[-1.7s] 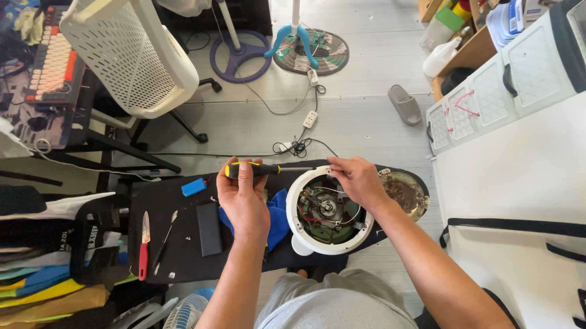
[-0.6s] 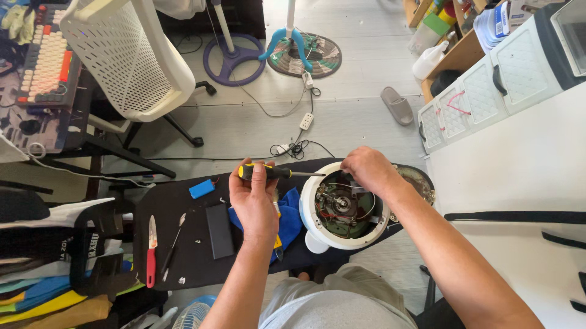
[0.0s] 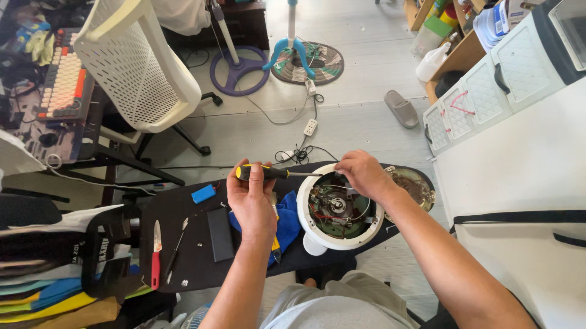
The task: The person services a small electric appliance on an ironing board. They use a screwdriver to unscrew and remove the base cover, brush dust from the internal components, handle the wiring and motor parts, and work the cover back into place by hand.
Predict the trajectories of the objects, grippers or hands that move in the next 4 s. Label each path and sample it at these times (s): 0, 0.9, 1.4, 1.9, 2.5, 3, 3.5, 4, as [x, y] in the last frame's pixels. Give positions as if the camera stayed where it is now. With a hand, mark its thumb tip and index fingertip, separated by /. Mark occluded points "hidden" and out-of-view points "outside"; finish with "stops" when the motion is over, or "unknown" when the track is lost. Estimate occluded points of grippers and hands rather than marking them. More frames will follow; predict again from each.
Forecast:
black and yellow screwdriver: [270, 173] [313, 152] [315, 152] [317, 147] [323, 144] [320, 143] [314, 147] [304, 153]
left hand: [254, 167]/[247, 160] [314, 147]/[298, 134] [320, 148]/[305, 134] [328, 145]/[311, 130] [343, 146]/[320, 133] [340, 144]/[314, 134] [331, 143]/[303, 138] [319, 147]/[294, 145]

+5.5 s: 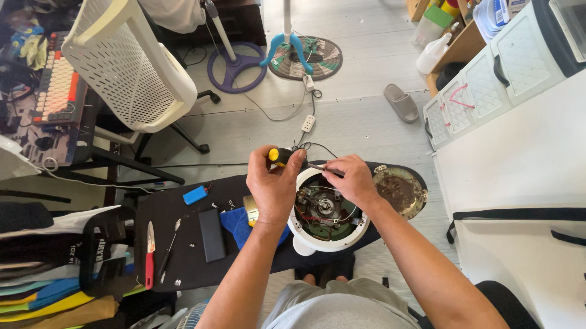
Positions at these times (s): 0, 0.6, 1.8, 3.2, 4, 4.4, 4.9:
black and yellow screwdriver: [288, 158] [317, 150] [332, 146] stops
left hand: [302, 152]/[279, 151] [339, 151]/[315, 132] [347, 146]/[339, 124] [344, 147]/[337, 124] [344, 148]/[336, 126] [340, 145]/[333, 122] [338, 146]/[339, 126]

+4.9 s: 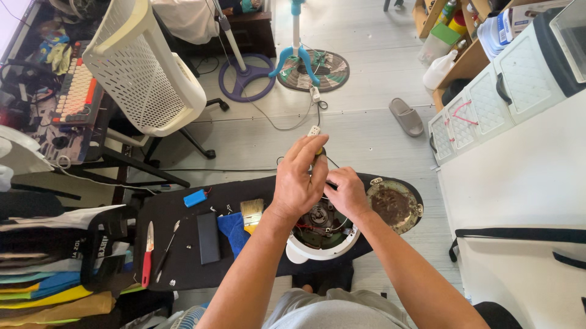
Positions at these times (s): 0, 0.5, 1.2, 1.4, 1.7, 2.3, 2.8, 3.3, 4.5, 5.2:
black and yellow screwdriver: [320, 154] [321, 158] [324, 157] [316, 152] [330, 153] [327, 147] [320, 143] [317, 157] [328, 154] [333, 161]
left hand: [327, 155]/[327, 136] [335, 162]/[326, 139] [331, 159]/[329, 142] [322, 150]/[323, 148] [343, 150]/[338, 149] [339, 145]/[330, 142] [327, 138]/[326, 136] [314, 136]/[321, 144] [333, 159]/[335, 136] [341, 168]/[342, 143]
right hand: [322, 184]/[322, 178] [322, 184]/[323, 179] [322, 183]/[323, 178] [323, 184]/[322, 177] [324, 184]/[325, 178] [322, 187]/[324, 174] [326, 195]/[326, 186] [324, 192]/[325, 187] [329, 192]/[327, 186] [328, 194]/[326, 187]

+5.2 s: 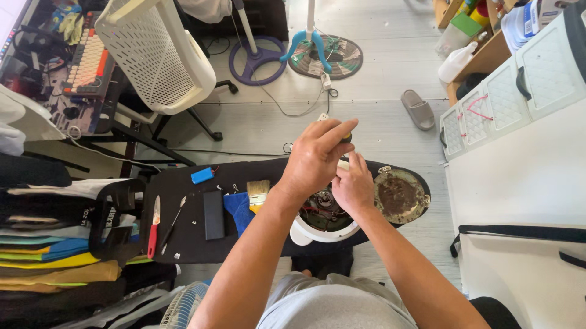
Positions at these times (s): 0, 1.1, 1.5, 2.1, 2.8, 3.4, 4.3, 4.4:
black and yellow screwdriver: [345, 140] [343, 135] [339, 123] [275, 151] [150, 250] [143, 254] [215, 200] [226, 200]
small metal screw: hidden hidden hidden hidden [195, 225] [202, 222] [291, 191] [300, 193]
left hand: [352, 148]/[355, 122] [348, 140]/[344, 110] [347, 130]/[342, 101] [278, 153]/[245, 139] [130, 266]/[126, 273] [127, 266]/[122, 272] [192, 201]/[180, 193] [204, 200]/[190, 191]
right hand: [335, 177]/[333, 170] [335, 176]/[335, 170] [332, 172]/[340, 153] [335, 170]/[331, 160] [205, 227]/[207, 226] [206, 224]/[208, 223] [296, 192]/[294, 188] [305, 193]/[304, 189]

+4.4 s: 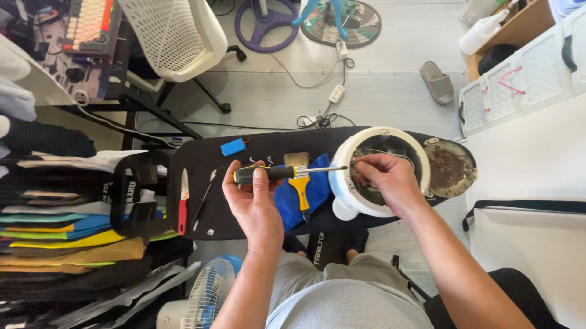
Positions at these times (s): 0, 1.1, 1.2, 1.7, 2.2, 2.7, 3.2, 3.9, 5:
black and yellow screwdriver: [279, 173] [318, 205] [320, 203] [318, 190] [331, 187] [355, 186] [388, 176] [384, 178] [381, 179]
small metal screw: [353, 166] [371, 186] [371, 184] [359, 182] [350, 189] hidden hidden hidden hidden
left hand: [258, 172]/[238, 162] [299, 210]/[270, 199] [303, 210]/[272, 196] [316, 192]/[282, 173] [340, 189]/[317, 167] [368, 193]/[356, 166] [393, 187]/[393, 145] [400, 185]/[390, 155] [398, 189]/[396, 159]
right hand: [359, 167]/[355, 162] [379, 187]/[374, 180] [378, 185]/[373, 179] [364, 184]/[356, 179] [364, 195]/[350, 186] [357, 196]/[353, 186] [354, 198]/[357, 190] [352, 198]/[356, 190] [349, 199]/[354, 189]

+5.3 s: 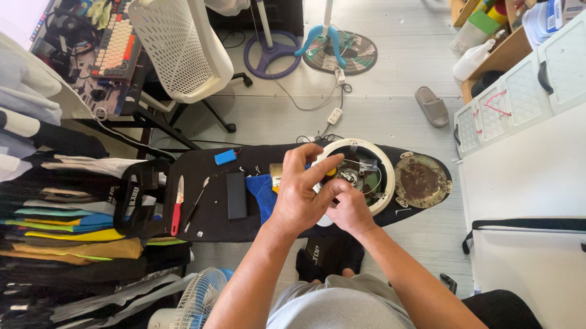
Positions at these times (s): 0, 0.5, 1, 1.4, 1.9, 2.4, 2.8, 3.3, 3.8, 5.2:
black and yellow screwdriver: [330, 174] [334, 172] [329, 174] [336, 176] [333, 179] [341, 178] [335, 180] [329, 178] [331, 178] [339, 176]
left hand: [343, 183]/[338, 155] [341, 179]/[339, 154] [336, 179]/[339, 156] [340, 183]/[345, 161] [338, 182]/[340, 161] [352, 187]/[350, 163] [348, 187]/[345, 161] [345, 182]/[341, 157] stops

